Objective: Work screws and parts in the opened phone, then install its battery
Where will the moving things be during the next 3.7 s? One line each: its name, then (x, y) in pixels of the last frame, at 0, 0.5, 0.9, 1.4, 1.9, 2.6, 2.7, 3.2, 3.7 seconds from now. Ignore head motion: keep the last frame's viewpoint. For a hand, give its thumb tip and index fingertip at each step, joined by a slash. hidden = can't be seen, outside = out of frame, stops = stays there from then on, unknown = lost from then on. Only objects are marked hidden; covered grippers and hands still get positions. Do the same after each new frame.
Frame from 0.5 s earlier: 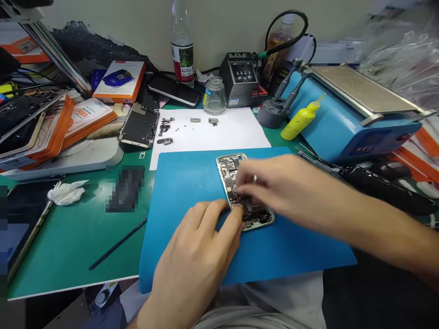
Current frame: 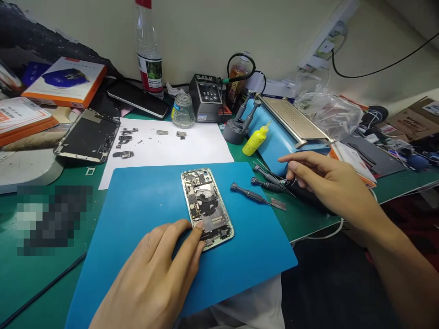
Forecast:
opened phone chassis: (207, 207) (203, 205) (202, 206) (199, 206) (193, 205) (193, 205) (193, 205) (193, 205) (200, 204)
dark slim precision screwdriver: (250, 194) (247, 155) (189, 127) (174, 118) (205, 195) (205, 196) (205, 196) (202, 198) (244, 208)
left hand: (187, 256)/(200, 227) (192, 238)/(199, 223) (190, 239)/(196, 225) (182, 236)/(194, 227) (168, 238)/(164, 220) (160, 235)/(162, 219) (160, 233)/(161, 217) (159, 239)/(168, 221) (180, 233)/(192, 217)
right hand: (283, 160)/(277, 162) (237, 165)/(245, 159) (180, 118)/(182, 118) (168, 102)/(171, 103) (192, 203)/(208, 153) (191, 201)/(207, 156) (191, 202)/(207, 159) (192, 202)/(201, 163) (218, 216)/(238, 181)

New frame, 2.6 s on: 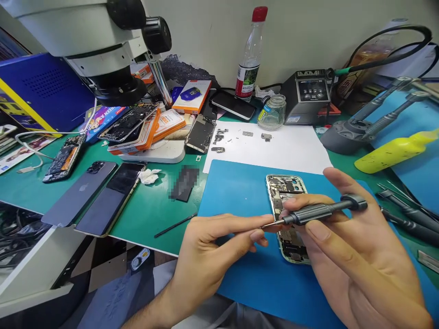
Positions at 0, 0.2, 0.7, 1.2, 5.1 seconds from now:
opened phone chassis: (293, 216) (293, 216) (293, 216) (294, 218) (304, 221)
dark slim precision screwdriver: (319, 213) (318, 213) (312, 214) (382, 250) (408, 254)
left hand: (263, 231)/(273, 218) (264, 230)/(272, 216) (267, 234)/(273, 222) (269, 238)/(283, 228) (287, 248)/(292, 232)
right hand: (310, 212)/(324, 170) (308, 213)/(322, 172) (306, 214)/(311, 176) (323, 242)/(380, 211) (414, 228)/(390, 216)

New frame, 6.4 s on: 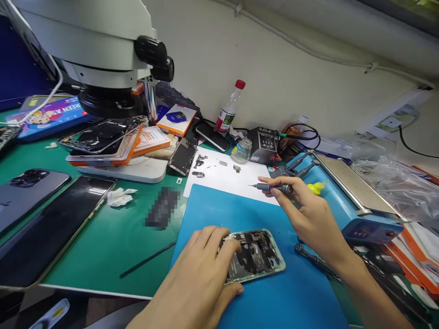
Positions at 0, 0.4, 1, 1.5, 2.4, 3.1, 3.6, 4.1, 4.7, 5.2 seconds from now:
opened phone chassis: (248, 255) (258, 261) (247, 258) (247, 258) (247, 258) (247, 258) (250, 258) (248, 258) (246, 254) (246, 252)
gray knurled precision screwdriver: (272, 187) (242, 173) (271, 227) (265, 226) (258, 227) (257, 228) (270, 227) (260, 224) stops
left hand: (235, 278)/(241, 251) (246, 289)/(245, 249) (240, 254)/(247, 237) (234, 252)/(247, 242) (237, 258)/(248, 243) (236, 258)/(248, 244) (232, 251)/(236, 241) (224, 253)/(235, 241) (230, 245)/(235, 241) (225, 244)/(234, 240)
right hand: (273, 188)/(269, 182) (237, 169)/(235, 166) (268, 226)/(276, 193) (261, 227)/(272, 195) (254, 226)/(262, 196) (254, 224)/(259, 196) (259, 222)/(271, 208) (249, 221)/(251, 221) (250, 228)/(253, 217) unknown

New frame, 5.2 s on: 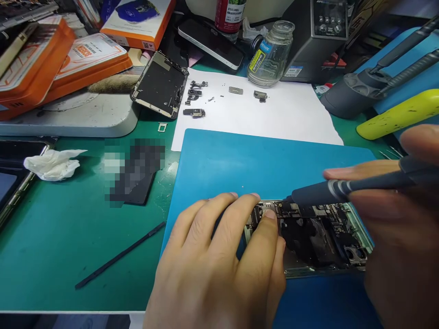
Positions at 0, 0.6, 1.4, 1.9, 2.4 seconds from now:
opened phone chassis: (305, 238) (352, 267) (369, 284) (305, 222) (355, 240)
gray knurled precision screwdriver: (358, 185) (368, 187) hidden outside outside
left hand: (256, 222)/(270, 211) (254, 236)/(265, 225) (261, 263)/(281, 245) (288, 244)/(250, 210) (233, 79)/(221, 59)

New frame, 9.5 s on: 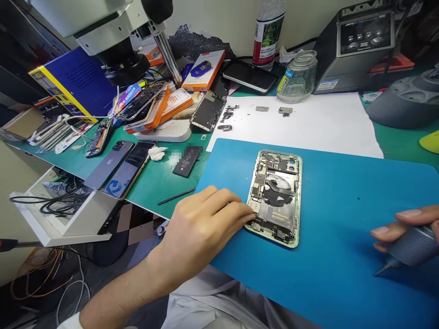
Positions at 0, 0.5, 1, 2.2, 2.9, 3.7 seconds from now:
gray knurled precision screwdriver: hidden hidden (413, 87) (291, 182) stops
left hand: (251, 210)/(250, 213) (229, 204)/(236, 208) (258, 234)/(246, 223) (250, 216)/(255, 179) (245, 209)/(257, 191) (244, 214)/(261, 189)

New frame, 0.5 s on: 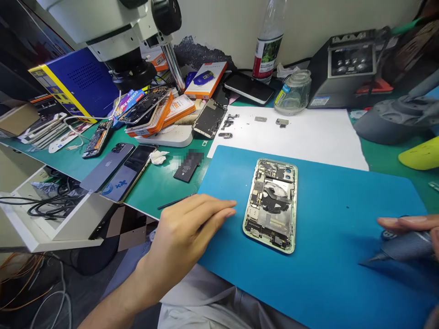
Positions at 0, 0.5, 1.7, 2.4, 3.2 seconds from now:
gray knurled precision screwdriver: hidden (390, 116) (290, 193) stops
left hand: (231, 212)/(237, 216) (257, 241)/(245, 230) (252, 224)/(258, 189) (248, 217)/(260, 201) (246, 222)/(264, 199)

